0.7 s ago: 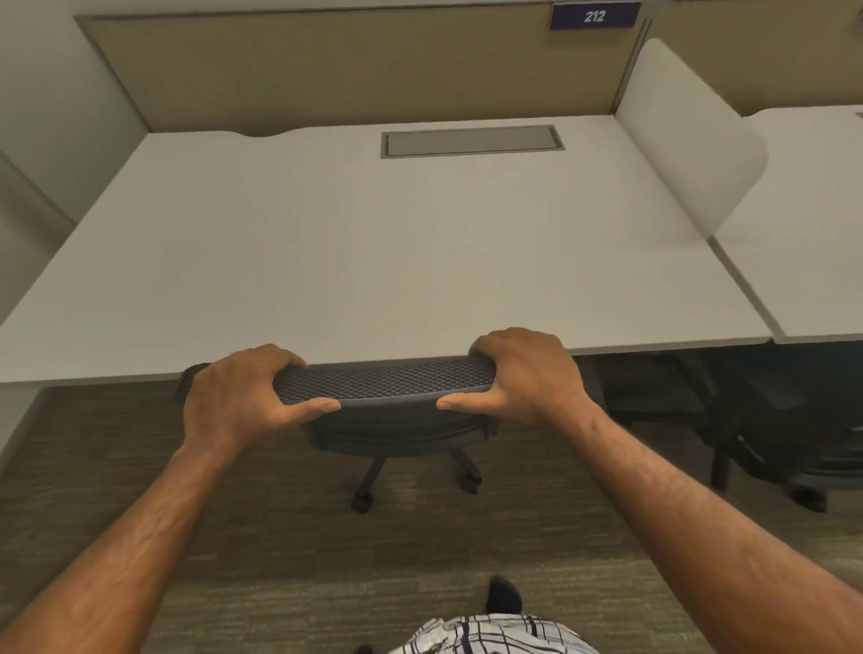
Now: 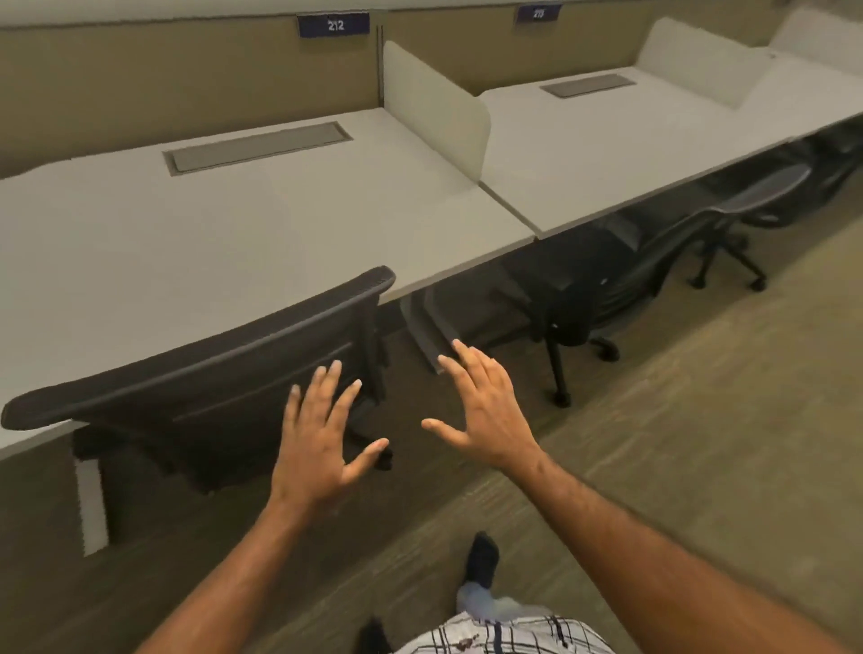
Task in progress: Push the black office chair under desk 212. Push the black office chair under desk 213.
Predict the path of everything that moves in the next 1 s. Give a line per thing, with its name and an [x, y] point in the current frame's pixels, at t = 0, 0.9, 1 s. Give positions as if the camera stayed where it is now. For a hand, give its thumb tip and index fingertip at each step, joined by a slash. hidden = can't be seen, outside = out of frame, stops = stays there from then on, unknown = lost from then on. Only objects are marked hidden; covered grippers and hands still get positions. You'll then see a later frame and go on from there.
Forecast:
left hand: [384, 436]/[357, 382] [728, 515]/[679, 442] [743, 503]/[694, 432]
right hand: [424, 418]/[444, 356] [783, 540]/[809, 483] [791, 529]/[817, 475]

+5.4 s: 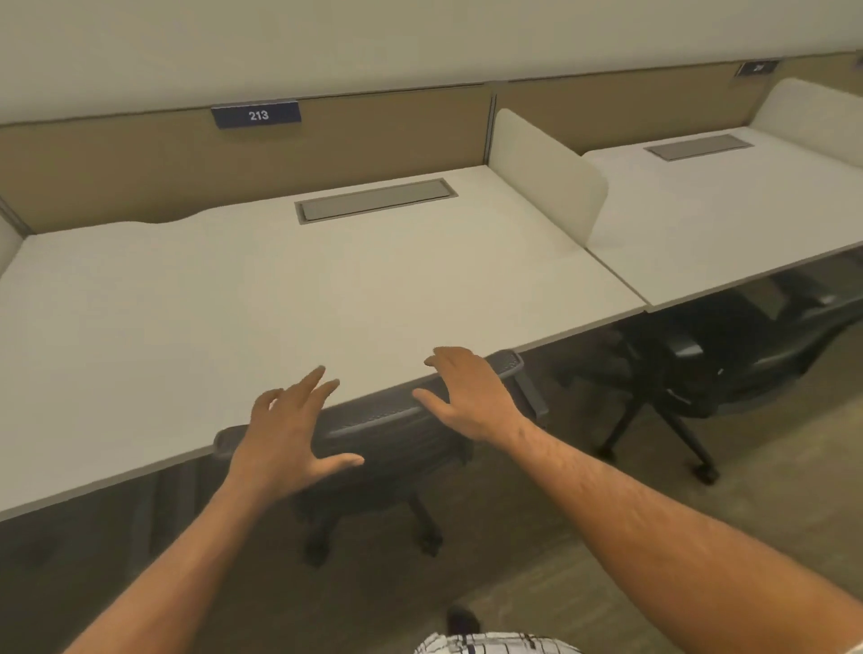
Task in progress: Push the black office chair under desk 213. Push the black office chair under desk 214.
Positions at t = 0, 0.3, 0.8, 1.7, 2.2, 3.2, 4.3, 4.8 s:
black mesh office chair: [739, 351] [739, 351] [739, 351] [739, 351] [739, 351] [726, 354] [725, 339] [727, 316]
left hand: [365, 456]/[337, 383] [491, 497]/[473, 419] [647, 595]/[608, 500] outside outside outside outside outside
right hand: [416, 391]/[429, 362] [491, 452]/[506, 398] [671, 597]/[700, 534] outside outside outside outside outside

